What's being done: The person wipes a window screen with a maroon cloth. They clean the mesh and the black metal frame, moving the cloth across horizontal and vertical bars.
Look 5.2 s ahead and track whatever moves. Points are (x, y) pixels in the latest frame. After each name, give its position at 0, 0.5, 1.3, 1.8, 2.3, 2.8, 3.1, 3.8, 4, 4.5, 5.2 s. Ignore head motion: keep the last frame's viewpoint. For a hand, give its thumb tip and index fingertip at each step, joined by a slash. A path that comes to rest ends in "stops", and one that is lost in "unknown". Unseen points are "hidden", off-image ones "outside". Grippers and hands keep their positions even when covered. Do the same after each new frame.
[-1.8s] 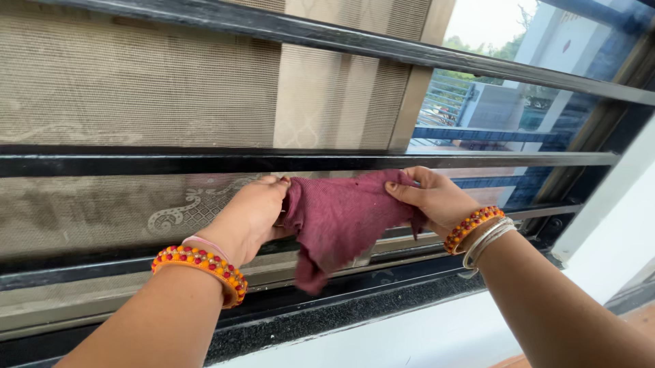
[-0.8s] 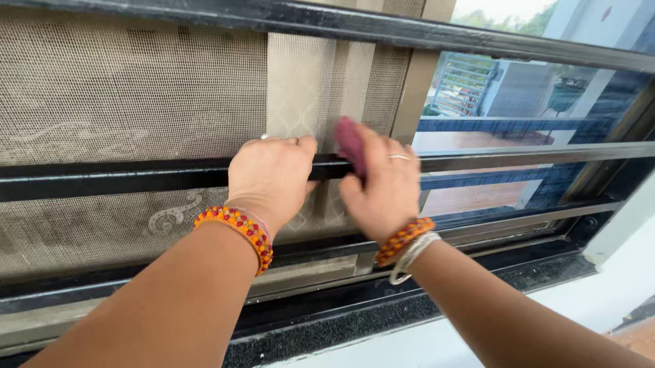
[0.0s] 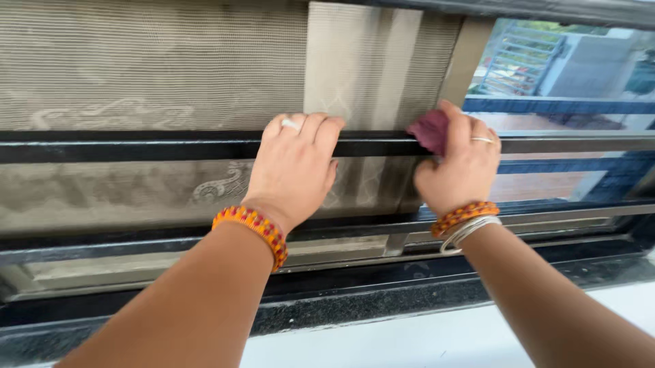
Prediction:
maroon cloth: (431, 132) (203, 136) outside outside outside outside outside (129, 91) (182, 95) (299, 102) outside
left hand: (335, 163)/(338, 121) (136, 192)/(80, 110) outside outside outside outside outside outside outside outside (342, 26)/outside
right hand: (436, 160)/(445, 109) (230, 177)/(212, 107) outside outside outside outside outside outside outside outside (376, 23)/outside

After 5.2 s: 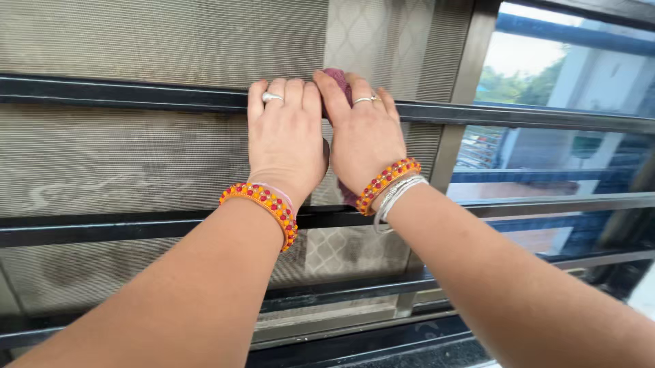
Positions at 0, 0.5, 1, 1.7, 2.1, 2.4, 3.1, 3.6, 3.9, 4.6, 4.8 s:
maroon cloth: (338, 86) (430, 92) (477, 92) (501, 102) (448, 205) (456, 219) (438, 229) (447, 184) (450, 205) (461, 207) (462, 218)
left hand: (315, 128)/(313, 86) (359, 130)/(339, 92) (363, 123)/(349, 93) (365, 131)/(358, 99) (465, 187)/(430, 189) (418, 137)/(410, 149) (410, 145)/(408, 167) (422, 198)/(427, 163) (412, 190)/(415, 163) (411, 194)/(413, 184) (412, 193)/(414, 180)
right hand: (340, 126)/(321, 72) (421, 125)/(409, 89) (465, 126)/(461, 98) (476, 151)/(492, 98) (465, 148)/(456, 160) (496, 155)/(489, 193) (470, 174)/(449, 175) (464, 143)/(466, 128) (462, 156)/(467, 151) (463, 163)/(455, 160) (475, 180)/(464, 177)

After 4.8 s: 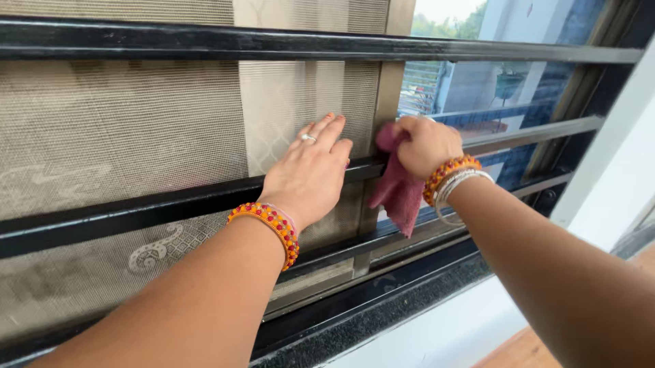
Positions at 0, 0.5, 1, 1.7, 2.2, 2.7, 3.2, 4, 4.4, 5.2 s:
maroon cloth: (397, 182) (362, 200) (350, 159) (356, 183) (336, 174) (293, 169) (279, 195) (173, 217) (126, 244) outside
left hand: (343, 163)/(346, 149) (307, 166)/(316, 139) (259, 203)/(261, 165) (226, 182)/(219, 160) (211, 172)/(203, 176) (200, 176)/(192, 178) (184, 188)/(184, 185) (43, 216)/(38, 206) outside outside
right hand: (408, 143)/(398, 141) (373, 155)/(362, 152) (375, 112)/(388, 99) (382, 141)/(387, 129) (342, 126)/(341, 107) (300, 112)/(312, 94) (255, 152)/(227, 154) (144, 162)/(110, 139) (87, 171)/(47, 166) outside

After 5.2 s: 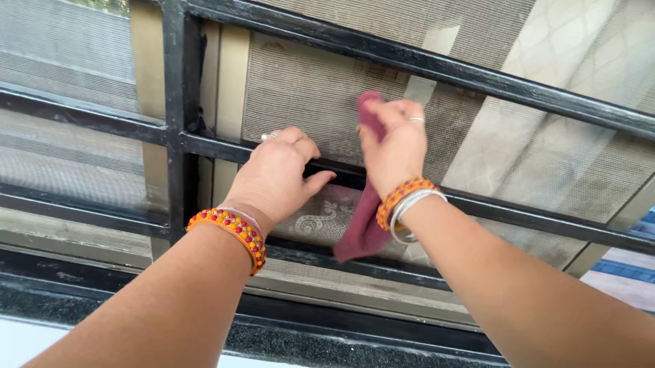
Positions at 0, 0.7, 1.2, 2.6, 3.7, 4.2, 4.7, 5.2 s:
maroon cloth: (366, 199) (366, 173) (339, 162) (258, 180) (317, 174) (292, 162) (234, 183) (192, 200)
left hand: (330, 178)/(314, 158) (291, 161)/(273, 150) (284, 156)/(272, 152) (192, 170)/(200, 160) (254, 145)/(255, 137) (225, 123)/(223, 111) (184, 72)/(178, 84) (192, 77)/(196, 102)
right hand: (365, 131)/(370, 110) (355, 116)/(340, 104) (333, 104)/(321, 86) (237, 129)/(209, 129) (298, 118)/(284, 101) (265, 120)/(256, 101) (253, 131)/(248, 128) (201, 187)/(248, 125)

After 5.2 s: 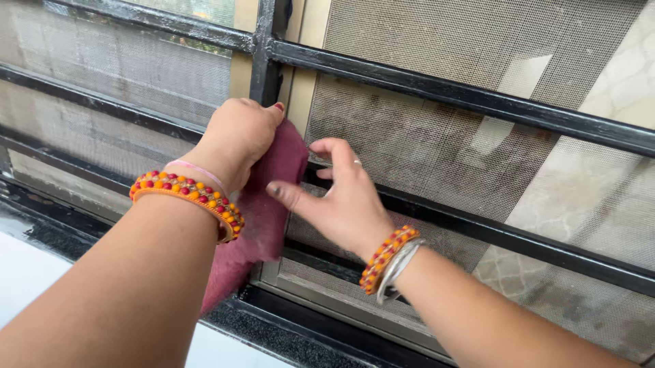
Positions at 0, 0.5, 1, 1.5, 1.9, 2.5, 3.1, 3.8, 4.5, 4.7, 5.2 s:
maroon cloth: (264, 204) (310, 200) (280, 216) (317, 201) (332, 177) (340, 172) (352, 168) (517, 211) outside outside outside
left hand: (280, 106)/(279, 125) (293, 108)/(259, 139) (288, 109)/(294, 144) (293, 98)/(286, 127) (311, 138)/(306, 136) (323, 165)/(309, 147) (324, 163)/(310, 156) (450, 189)/(438, 154) (560, 221)/(530, 172) (561, 226)/(539, 175) (626, 254)/(631, 213)
right hand: (275, 193)/(318, 147) (328, 145)/(316, 151) (317, 141)/(314, 133) (325, 149)/(315, 151) (327, 131)/(342, 97) (335, 136)/(323, 130) (349, 128)/(334, 108) (541, 180)/(519, 149) outside outside outside

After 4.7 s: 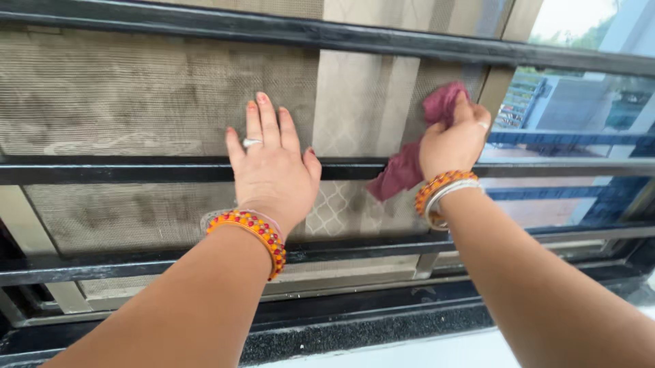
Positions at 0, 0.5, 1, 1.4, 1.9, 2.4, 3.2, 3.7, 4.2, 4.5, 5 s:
maroon cloth: (418, 148) (421, 146) (431, 145) (421, 149) (423, 147) (443, 159) (463, 190) (444, 192) (404, 226) (434, 201) (394, 211)
left hand: (308, 152)/(279, 109) (354, 159)/(352, 121) (364, 161)/(360, 122) (366, 161)/(358, 119) (365, 158)/(362, 114) (355, 154)/(352, 116) (352, 159)/(348, 123) (348, 154)/(343, 118) (335, 211)/(335, 153) (327, 236)/(343, 186) (316, 225)/(332, 166)
right hand: (445, 120)/(461, 87) (448, 109)/(451, 79) (459, 103)/(467, 85) (454, 110)/(466, 83) (448, 106)/(455, 80) (473, 116)/(479, 106) (473, 133)/(474, 133) (458, 132)/(460, 132) (442, 188)/(458, 181) (448, 169)/(456, 162) (412, 165)/(418, 157)

